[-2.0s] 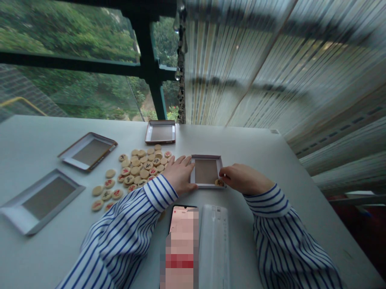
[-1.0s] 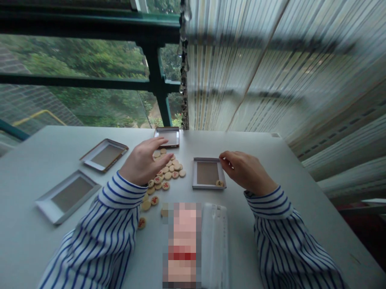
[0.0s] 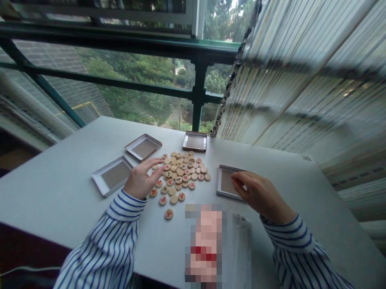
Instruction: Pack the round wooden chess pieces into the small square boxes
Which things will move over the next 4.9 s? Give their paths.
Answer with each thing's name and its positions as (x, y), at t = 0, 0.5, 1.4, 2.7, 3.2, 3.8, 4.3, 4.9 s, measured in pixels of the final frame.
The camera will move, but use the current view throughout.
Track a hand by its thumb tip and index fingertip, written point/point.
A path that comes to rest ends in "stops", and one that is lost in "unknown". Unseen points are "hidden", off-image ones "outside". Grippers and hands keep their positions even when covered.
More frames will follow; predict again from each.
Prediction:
round wooden chess piece with dark character: hidden hidden hidden (164, 184) (174, 181) (198, 173) (220, 172) (238, 172)
left hand: (164, 167)/(164, 163) (156, 177)/(157, 174) (164, 192)/(166, 185) (165, 188)/(163, 183) (174, 185)/(173, 180) (201, 178)/(200, 171) (224, 176)/(221, 170) (242, 178)/(239, 171)
right hand: (235, 182)/(232, 181) (214, 183)/(211, 182) (181, 195)/(181, 193) (188, 194)/(185, 191) (204, 187)/(199, 183) (231, 178)/(225, 173) (242, 176)/(235, 174) (248, 171)/(243, 172)

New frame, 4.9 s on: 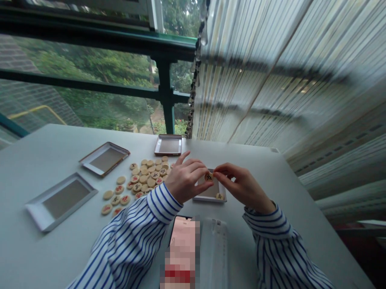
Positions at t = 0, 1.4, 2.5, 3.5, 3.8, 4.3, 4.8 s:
round wooden chess piece with dark character: (209, 176) (208, 179) (207, 176) (209, 180) (209, 180) (209, 183) (218, 186)
left hand: (212, 182)/(210, 174) (208, 176)/(210, 178) (207, 172)/(209, 172) (210, 179)/(211, 179) (209, 177)/(210, 178) (207, 179)/(209, 179) (197, 179)/(198, 173)
right hand: (217, 175)/(214, 175) (213, 179)/(208, 179) (211, 178)/(207, 174) (213, 178)/(207, 177) (212, 182)/(205, 179) (211, 186)/(205, 181) (218, 188)/(214, 186)

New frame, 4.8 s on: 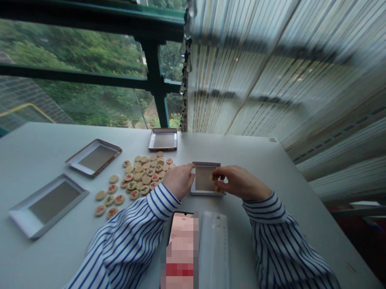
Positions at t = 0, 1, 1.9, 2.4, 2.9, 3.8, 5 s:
round wooden chess piece with dark character: (217, 180) (211, 186) (210, 187) (210, 188) (211, 188) (210, 190) hidden
left hand: (194, 174)/(195, 167) (193, 177)/(193, 169) (193, 178)/(193, 169) (193, 178)/(193, 169) (193, 178)/(193, 169) (205, 184)/(206, 183) unknown
right hand: (216, 182)/(212, 180) (213, 187)/(212, 188) (213, 183)/(211, 185) (213, 186)/(212, 189) (214, 186)/(212, 190) (222, 186)/(219, 188) (222, 187)/(219, 190)

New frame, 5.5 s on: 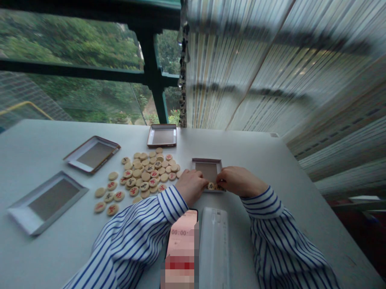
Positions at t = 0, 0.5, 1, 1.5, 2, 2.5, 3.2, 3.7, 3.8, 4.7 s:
left hand: (208, 186)/(207, 187) (207, 186)/(207, 187) (207, 186)/(208, 187) (207, 186)/(207, 187) (207, 185)/(206, 187) (207, 185)/(206, 187) (192, 166)/(193, 162) (135, 177)/(134, 164) (120, 183)/(120, 171) (103, 200)/(105, 193)
right hand: (222, 183)/(219, 186) (222, 183)/(220, 186) (221, 183)/(219, 186) (222, 183)/(220, 186) (222, 182)/(220, 185) (221, 181)/(221, 185) (222, 166)/(218, 164) (216, 165)/(211, 157) (210, 169)/(205, 161) (155, 187)/(154, 185)

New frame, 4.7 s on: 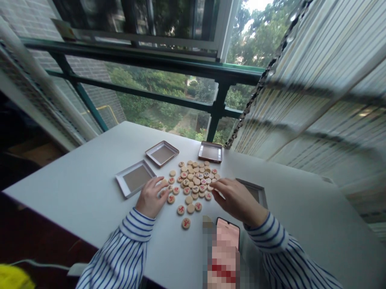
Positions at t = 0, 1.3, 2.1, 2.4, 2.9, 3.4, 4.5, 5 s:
round wooden chess piece with dark character: (169, 189) (168, 186) (172, 184) (187, 183) (215, 183) (241, 183) (244, 194) (243, 194)
left hand: (169, 189)/(169, 185) (169, 189)/(170, 183) (174, 186)/(173, 180) (188, 188)/(187, 181) (215, 189)/(215, 180) (242, 189)/(243, 181) (245, 198)/(245, 192) (243, 197)/(243, 191)
right hand: (214, 192)/(211, 190) (187, 205)/(186, 202) (216, 192)/(211, 187) (229, 193)/(223, 186) (249, 197)/(242, 189) (264, 196)/(257, 189) (251, 195)/(245, 193) (249, 195)/(243, 193)

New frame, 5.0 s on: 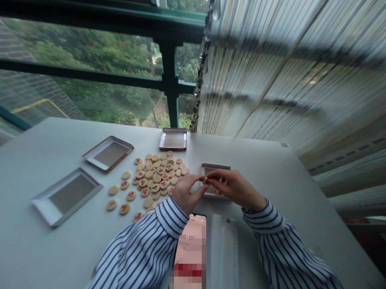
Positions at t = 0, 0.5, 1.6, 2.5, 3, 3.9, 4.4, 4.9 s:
round wooden chess piece with dark character: (206, 181) (206, 182) (214, 184) (212, 189) (212, 190) stops
left hand: (206, 185)/(206, 178) (201, 180)/(202, 178) (199, 187)/(202, 180) (199, 187)/(202, 180) (199, 187)/(202, 181) (200, 187)/(202, 181) (199, 187)/(203, 181) (208, 194)/(208, 187)
right hand: (211, 181)/(206, 180) (208, 188)/(203, 180) (215, 187)/(214, 185) (214, 191)/(212, 189) (214, 186)/(213, 187) (213, 189)/(211, 191) (214, 189)/(211, 191) (217, 186)/(214, 187)

